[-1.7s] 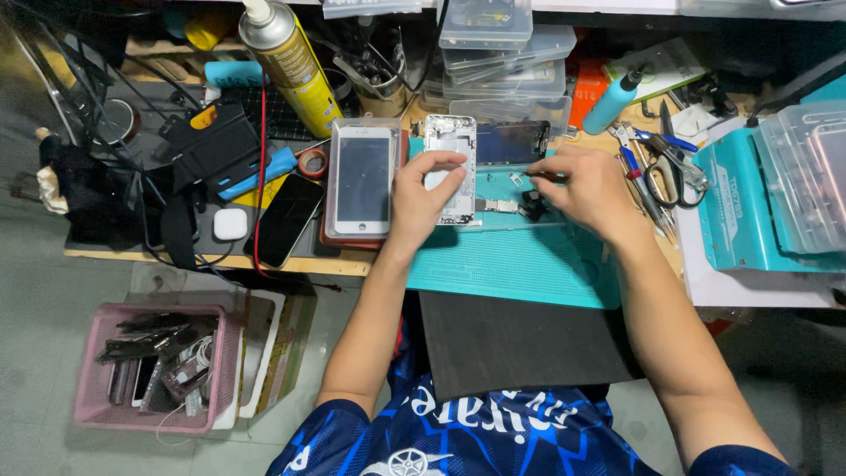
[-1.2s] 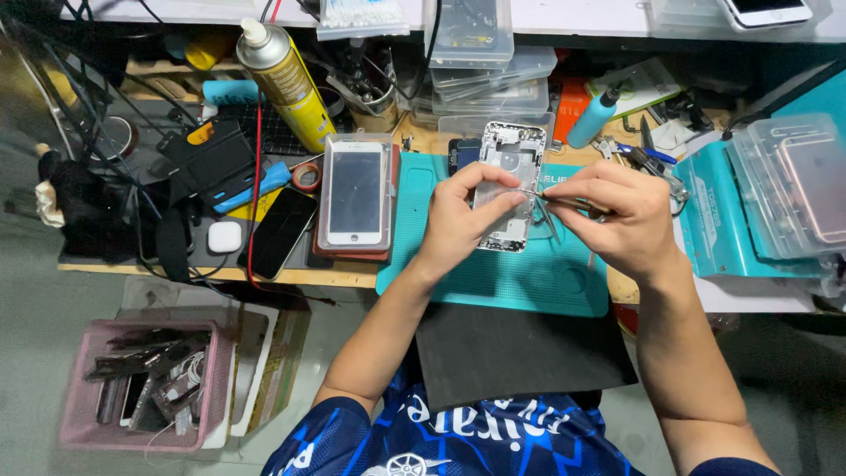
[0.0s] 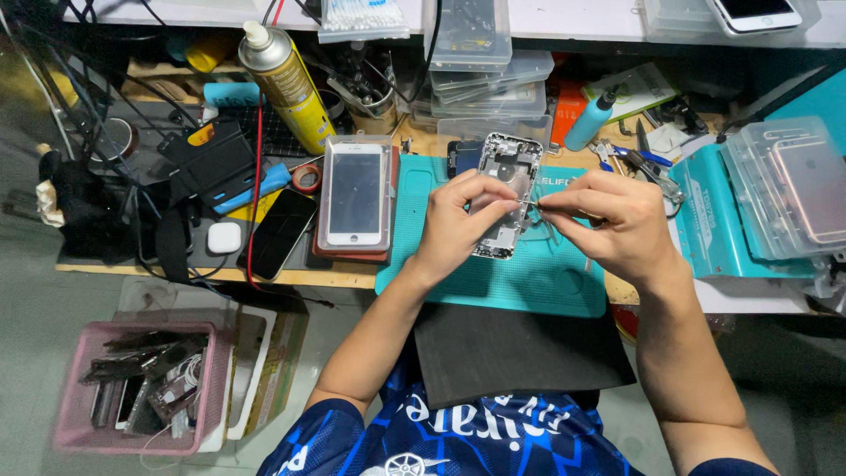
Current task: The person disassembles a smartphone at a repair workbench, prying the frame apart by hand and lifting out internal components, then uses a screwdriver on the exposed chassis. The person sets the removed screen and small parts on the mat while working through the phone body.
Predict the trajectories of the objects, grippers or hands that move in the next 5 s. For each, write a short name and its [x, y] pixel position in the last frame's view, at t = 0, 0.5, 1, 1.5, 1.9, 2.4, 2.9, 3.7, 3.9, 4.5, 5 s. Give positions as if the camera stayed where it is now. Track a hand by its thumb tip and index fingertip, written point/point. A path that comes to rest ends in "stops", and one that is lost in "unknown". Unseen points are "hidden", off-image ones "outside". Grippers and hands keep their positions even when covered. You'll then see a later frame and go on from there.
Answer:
silver phone chassis: [504, 193] [504, 204] [501, 208] [500, 211] [494, 211] [492, 212] [496, 215] [495, 219] [496, 218] [495, 218] [491, 213]
metal tweezers: [560, 210] [562, 213] [566, 187] [556, 183] [553, 181] [549, 182] [544, 190] [542, 193] [542, 192] [540, 193] [538, 187]
left hand: [512, 204]/[512, 197] [513, 208]/[508, 181] [497, 186]/[499, 157] [496, 185]/[500, 160] [484, 182]/[484, 152] [485, 184]/[481, 170] [488, 193]/[482, 179] [487, 197]/[479, 185] [489, 196]/[481, 185] [489, 196]/[481, 184] [486, 190]/[470, 156]
right hand: [550, 215]/[546, 201] [554, 218]/[548, 201] [546, 184]/[548, 168] [538, 181]/[542, 166] [533, 178]/[540, 164] [526, 180]/[529, 164] [523, 189]/[526, 172] [519, 192]/[522, 177] [518, 192]/[521, 177] [517, 193]/[520, 177] [515, 187]/[516, 170]

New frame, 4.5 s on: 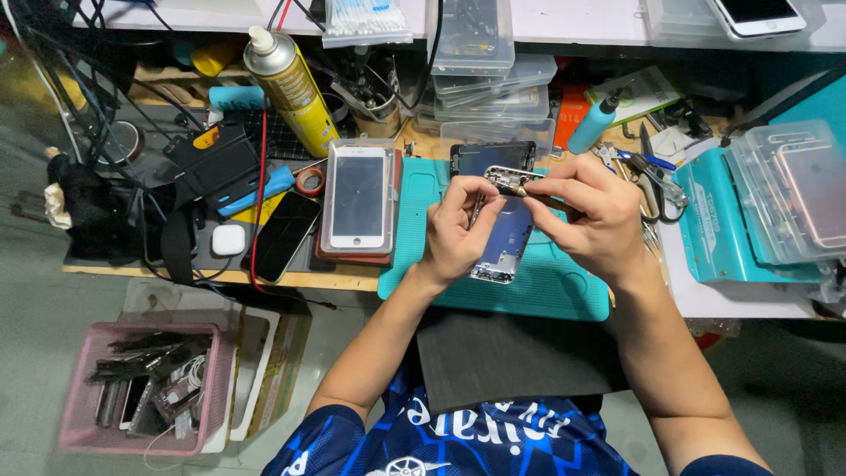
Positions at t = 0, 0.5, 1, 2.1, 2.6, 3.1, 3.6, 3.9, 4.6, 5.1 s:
silver phone chassis: [506, 225] [502, 220] [498, 218] [529, 212] [543, 216] [569, 225] [579, 239] [574, 240] [560, 224] [532, 222]
metal tweezers: [553, 201] [550, 194] [550, 192] [586, 186] [601, 188] [633, 192] [646, 209] [647, 209] [625, 191] [581, 190]
left hand: [499, 203]/[492, 191] [497, 197]/[481, 163] [490, 182]/[497, 159] [526, 169]/[533, 153] [540, 173]/[547, 159] [564, 178]/[574, 162] [576, 188]/[587, 172] [573, 187]/[583, 172] [554, 178]/[564, 164] [523, 176]/[531, 163]
right hand: [528, 200]/[532, 185] [527, 195]/[528, 178] [526, 191]/[530, 174] [556, 187]/[572, 167] [569, 188]/[591, 169] [598, 184]/[622, 171] [611, 197]/[632, 185] [607, 199]/[635, 186] [588, 186]/[608, 170] [553, 192]/[571, 174]

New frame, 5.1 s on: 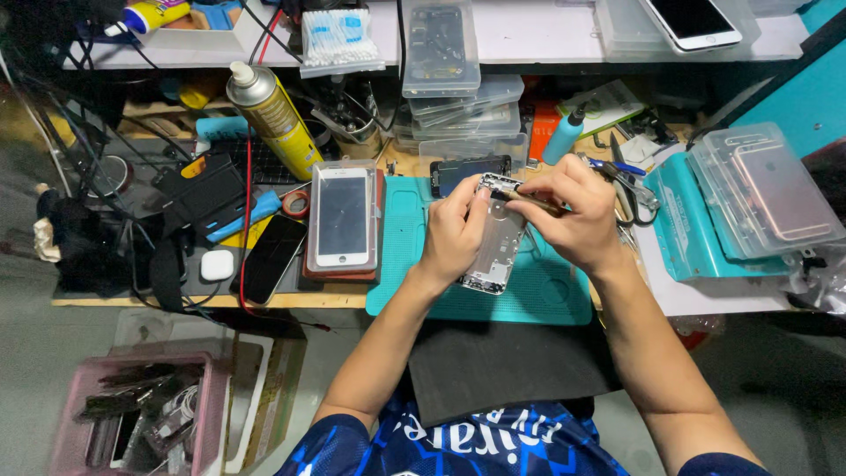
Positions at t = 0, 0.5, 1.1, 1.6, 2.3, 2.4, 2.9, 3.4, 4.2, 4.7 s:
silver phone chassis: [496, 234] [495, 217] [493, 215] [481, 202] [476, 203] [477, 203] [486, 197] [491, 193] [489, 208] [498, 201]
metal tweezers: [537, 202] [537, 186] [535, 182] [552, 162] [526, 188] [524, 192] [533, 189] [538, 186] [537, 189] [545, 181]
left hand: [484, 191]/[491, 179] [486, 175]/[493, 161] [482, 175]/[487, 163] [468, 165]/[467, 157] [457, 185]/[448, 167] [453, 185]/[448, 171] [463, 185]/[455, 171] [465, 184]/[458, 169] [480, 176]/[483, 175] [480, 170]/[486, 172]
right hand: [512, 205]/[526, 187] [511, 185]/[522, 171] [507, 184]/[516, 169] [551, 162]/[551, 166] [499, 185]/[505, 198] [498, 189]/[505, 202] [507, 183]/[516, 199] [513, 182]/[520, 201] [513, 191]/[519, 200] [521, 185]/[524, 188]

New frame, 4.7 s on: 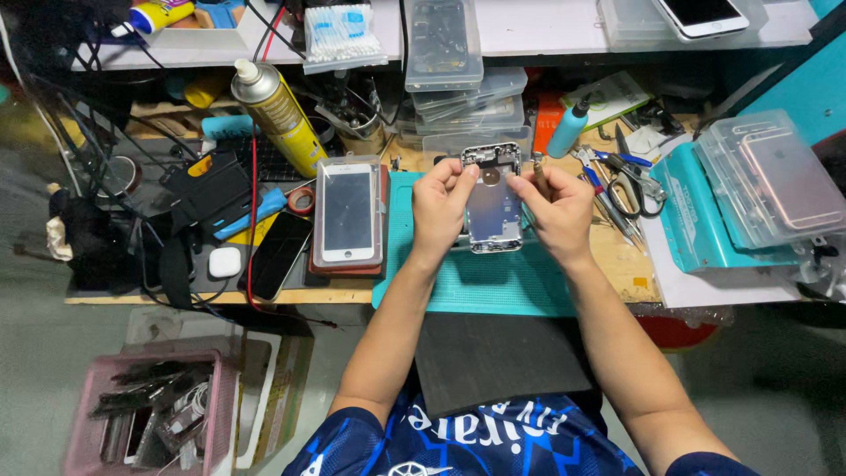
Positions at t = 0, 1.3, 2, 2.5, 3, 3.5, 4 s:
silver phone chassis: [493, 197] [514, 207] [509, 212] [510, 215] [505, 218] stops
left hand: [475, 166]/[480, 168] [503, 174]/[499, 174] [510, 181]/[502, 179] [510, 183]/[503, 179] [499, 177]/[498, 182] stops
right hand: [515, 180]/[518, 184] [521, 168]/[526, 174] [518, 170]/[521, 165] [515, 170]/[517, 169] [511, 174]/[513, 172] [513, 174]/[510, 168] [509, 178]/[507, 174]

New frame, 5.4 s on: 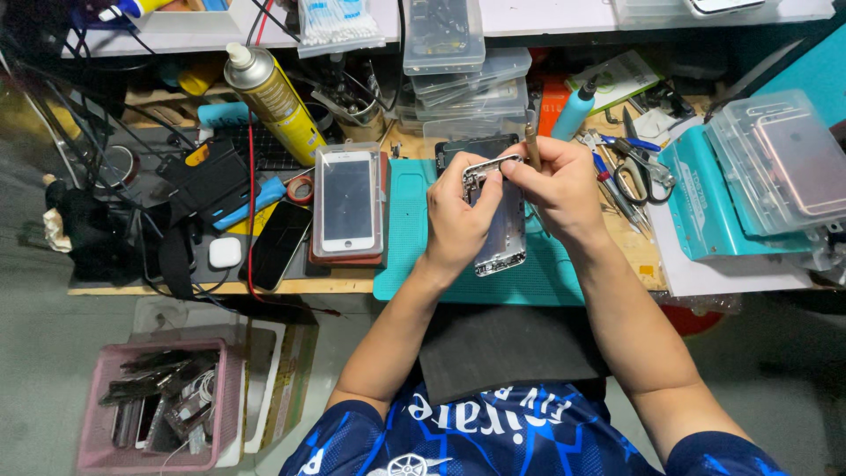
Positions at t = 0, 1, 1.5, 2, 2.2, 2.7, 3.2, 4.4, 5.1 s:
silver phone chassis: [497, 216] [500, 216] [505, 211] [502, 206] [500, 207] [499, 158] [469, 135] [408, 133] [487, 152]
metal tweezers: [533, 149] [534, 148] [539, 146] [540, 140] [536, 140] [607, 114] [561, 155] [525, 176] [574, 131]
phone logic board: hidden hidden hidden hidden hidden hidden [492, 210] [501, 170] [523, 123]
left hand: [498, 170]/[489, 171] [499, 168]/[493, 176] [505, 163]/[497, 171] [491, 174]/[495, 167] [487, 171]/[495, 163] [477, 132]/[482, 120] [444, 148]/[436, 122] [384, 151]/[373, 124] [462, 156]/[442, 102]
right hand: [508, 166]/[505, 160] [511, 166]/[508, 162] [514, 161]/[513, 157] [513, 156]/[511, 152] [513, 154]/[508, 152] [587, 120]/[580, 133] [550, 160]/[552, 157] [520, 185]/[513, 174] [549, 143]/[552, 121]

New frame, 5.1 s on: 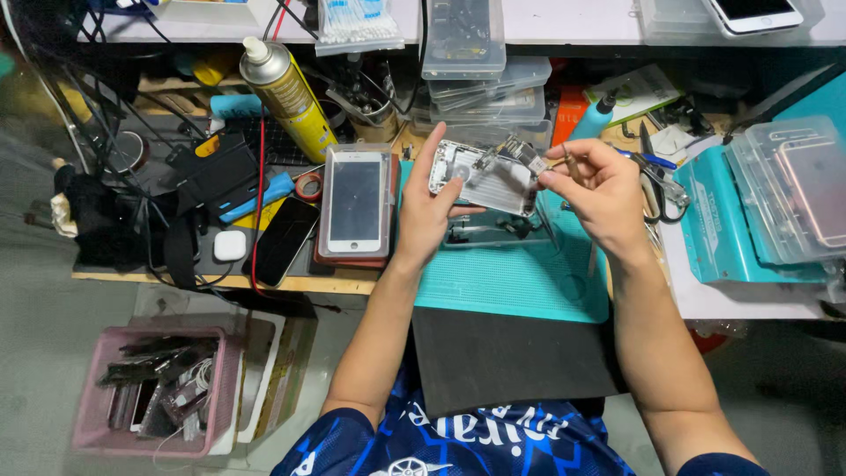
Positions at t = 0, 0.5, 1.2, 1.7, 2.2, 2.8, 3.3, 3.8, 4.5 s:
silver phone chassis: [484, 180] [492, 178] [503, 194] [497, 185] [498, 181] [498, 181] [495, 185] [495, 182] [497, 193]
metal tweezers: [572, 167] [563, 182] [555, 181] [546, 186] [539, 185] [534, 188] [531, 191] stops
phone logic board: [521, 155] [522, 162] [520, 159] [513, 161] [509, 158] [505, 161] [502, 165] [499, 165] [503, 171]
left hand: [458, 183]/[440, 127] [472, 178]/[457, 133] [488, 178]/[472, 133] [482, 171]/[465, 131] [480, 167]/[463, 129] [479, 166]/[465, 128] [478, 168]/[463, 131] [475, 167]/[459, 131] [480, 178]/[471, 138]
right hand: [547, 177]/[551, 154] [537, 182]/[548, 159] [524, 180]/[544, 163] [514, 186]/[535, 169] [509, 188]/[533, 180] [503, 192]/[528, 183] [499, 196]/[522, 185] [498, 198]/[519, 184] [504, 196]/[521, 178]

